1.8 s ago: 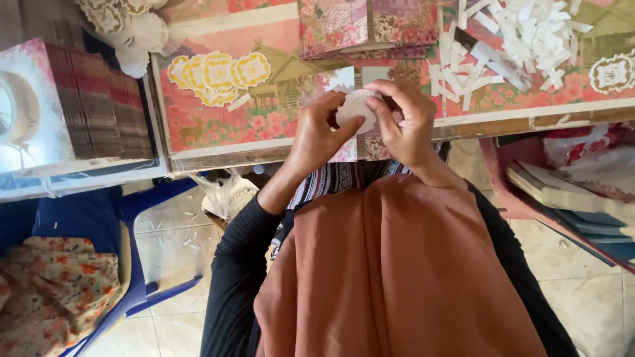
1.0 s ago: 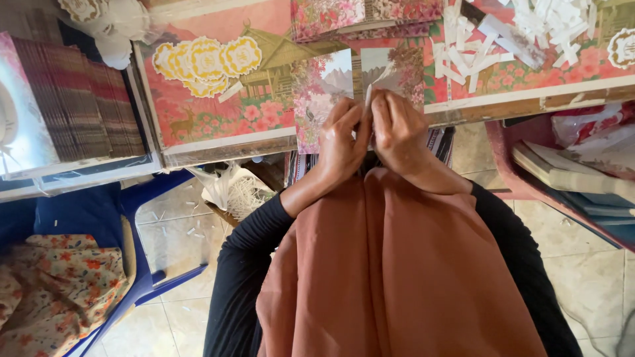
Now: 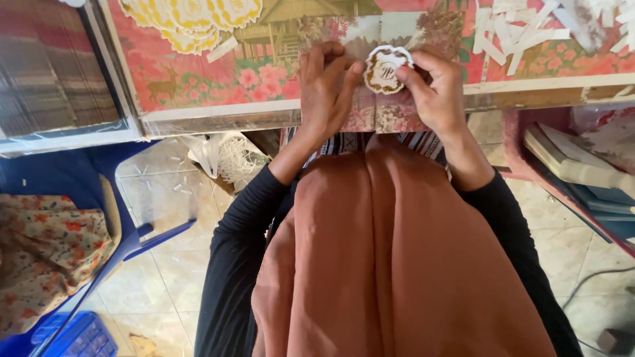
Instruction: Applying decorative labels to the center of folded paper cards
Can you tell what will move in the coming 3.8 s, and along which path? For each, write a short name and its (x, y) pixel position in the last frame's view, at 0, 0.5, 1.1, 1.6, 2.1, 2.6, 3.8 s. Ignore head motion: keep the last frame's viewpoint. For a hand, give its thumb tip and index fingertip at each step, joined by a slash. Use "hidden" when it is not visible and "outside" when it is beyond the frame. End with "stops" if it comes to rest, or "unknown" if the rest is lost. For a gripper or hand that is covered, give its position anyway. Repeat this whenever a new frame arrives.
pink floral folded card: hidden hidden hidden outside (376, 86) (380, 91) (368, 84)
gold and white label: hidden hidden hidden hidden outside (382, 71) (399, 61)
gold and white label: hidden hidden hidden (247, 1) (262, 27) stops
left hand: (360, 67)/(355, 65) (371, 71)/(351, 81) (305, 23)/(280, 18) (273, 13)/outside (232, 11)/(235, 10) (378, 84)/(382, 78) (358, 83)/(355, 67)
right hand: (398, 68)/(400, 67) (384, 69)/(395, 61) unknown

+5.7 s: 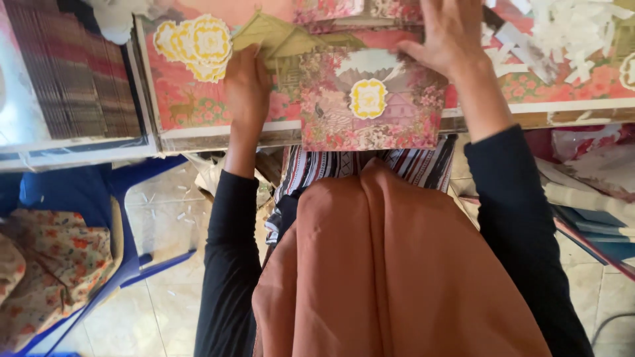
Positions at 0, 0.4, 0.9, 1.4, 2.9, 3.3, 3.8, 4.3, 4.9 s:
pink floral folded card: (359, 10) outside (396, 117) (372, 95) stops
gold and white label: (250, 52) (232, 61) (285, 63) (449, 154) (466, 106) (409, 74) (410, 64) (401, 79) (401, 75)
white backing paper strip: hidden hidden hidden hidden (507, 56) (572, 20) hidden hidden hidden
left hand: (256, 55)/(258, 48) (227, 69)/(227, 86) (261, 63)/(263, 70) (412, 131)/(394, 152) (422, 104)/(403, 128) (374, 82)/(356, 115) (382, 94)/(382, 71) (362, 92)/(354, 70) (370, 98)/(363, 70)
right hand: (387, 53)/outside (408, 13)/(403, 13) (405, 153)/(406, 144) (447, 150)/(501, 149) (511, 71)/(508, 76) (555, 51)/(558, 37) (385, 77)/(386, 75) (396, 79)/(392, 76) (395, 76)/(395, 67)

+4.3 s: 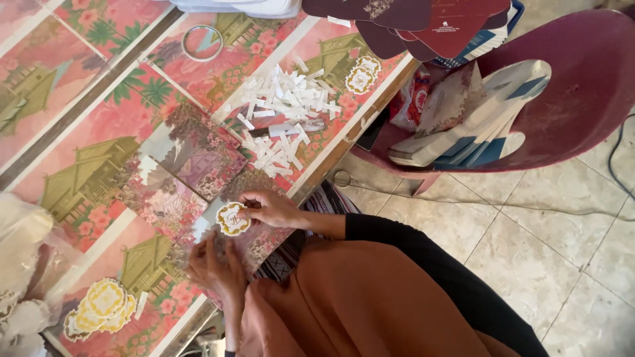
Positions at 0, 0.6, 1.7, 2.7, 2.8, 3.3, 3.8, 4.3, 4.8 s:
pink floral folded card: (236, 233) (236, 233) (231, 232) (236, 235) (232, 242) (242, 237) (244, 232) (258, 222) (256, 222)
gold and white label: (233, 219) (235, 215) (222, 239) (240, 221) (233, 231) (229, 244) (229, 246) (232, 236) (232, 236)
left hand: (229, 240)/(212, 233) (235, 239)/(216, 229) (219, 244)/(219, 251) (213, 252)/(199, 246) (203, 257)/(202, 252) (221, 247)/(221, 258) (223, 246)/(217, 262) (180, 283)/(172, 286) (172, 281)/(163, 282)
right hand: (238, 216)/(238, 214) (239, 213)/(237, 205) (228, 226)/(224, 221) (246, 210)/(245, 198) (240, 219)/(239, 209) (241, 226)/(236, 225) (237, 232)/(237, 231) (257, 167)/(257, 164) (246, 156)/(249, 142)

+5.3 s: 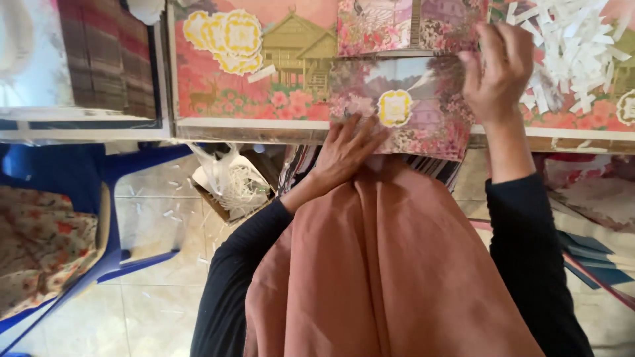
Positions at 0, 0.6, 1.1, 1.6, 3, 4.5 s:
pink floral folded card: (413, 20) outside (412, 90) (407, 91) (420, 84) (413, 74)
gold and white label: (241, 33) (241, 33) (241, 33) (249, 45) (428, 81) (403, 90)
left hand: (360, 144)/(386, 130) (375, 158)/(378, 118) (270, 48)/(249, 38) (265, 49)/(212, 16) (423, 100)/(431, 82) (393, 91)/(378, 96)
right hand: (467, 48)/(478, 28) (419, 3)/outside (395, 138)/(416, 125) (406, 131)/(418, 123) (437, 73)/(432, 66) (406, 92)/(420, 80)

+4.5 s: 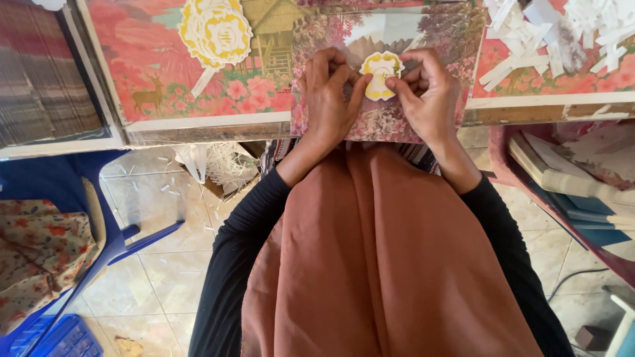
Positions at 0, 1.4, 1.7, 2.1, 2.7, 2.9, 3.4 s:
pink floral folded card: (385, 75) (358, 155) (358, 155) (358, 155) hidden hidden hidden
pink floral folded card: hidden hidden outside (402, 64) (386, 94) (373, 90) (373, 90)
gold and white label: (226, 38) (226, 38) (226, 38) (221, 37) (346, 81) (387, 100) (401, 93)
white backing paper strip: (202, 82) (434, 38) hidden hidden hidden hidden hidden
left hand: (370, 77)/(353, 82) (394, 79)/(403, 49) (272, 27)/(216, 15) (220, 46)/(217, 35) (336, 88)/(340, 82) (381, 109)/(380, 112) (385, 101)/(371, 120)

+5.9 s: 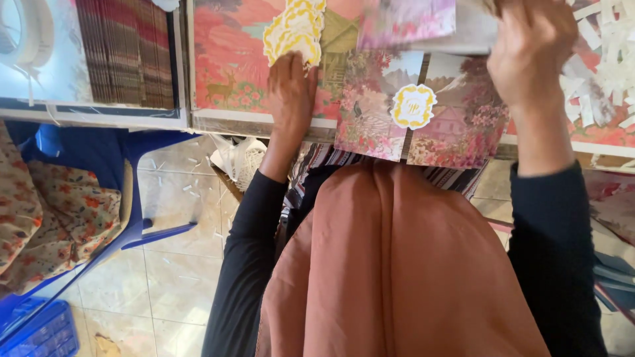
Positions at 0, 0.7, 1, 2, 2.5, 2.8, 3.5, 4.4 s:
pink floral folded card: (437, 22) (447, 14) (437, 108) (423, 113) stops
gold and white label: (297, 50) (297, 52) (290, 48) (428, 140) outside hidden hidden hidden
gold and white label: hidden hidden hidden (299, 47) (299, 47) (299, 47) (311, 56) (444, 120)
left hand: (313, 61)/(300, 54) (283, 59)/(285, 54) (281, 59)/(289, 73) (402, 145)/(401, 153) (377, 117)/(367, 108) (282, 69)/(272, 50) (308, 70)/(302, 70) (441, 132)/(443, 132)
right hand: outside outside/(483, 10) (433, 146)/(439, 146) (461, 148)/(463, 132) outside unknown

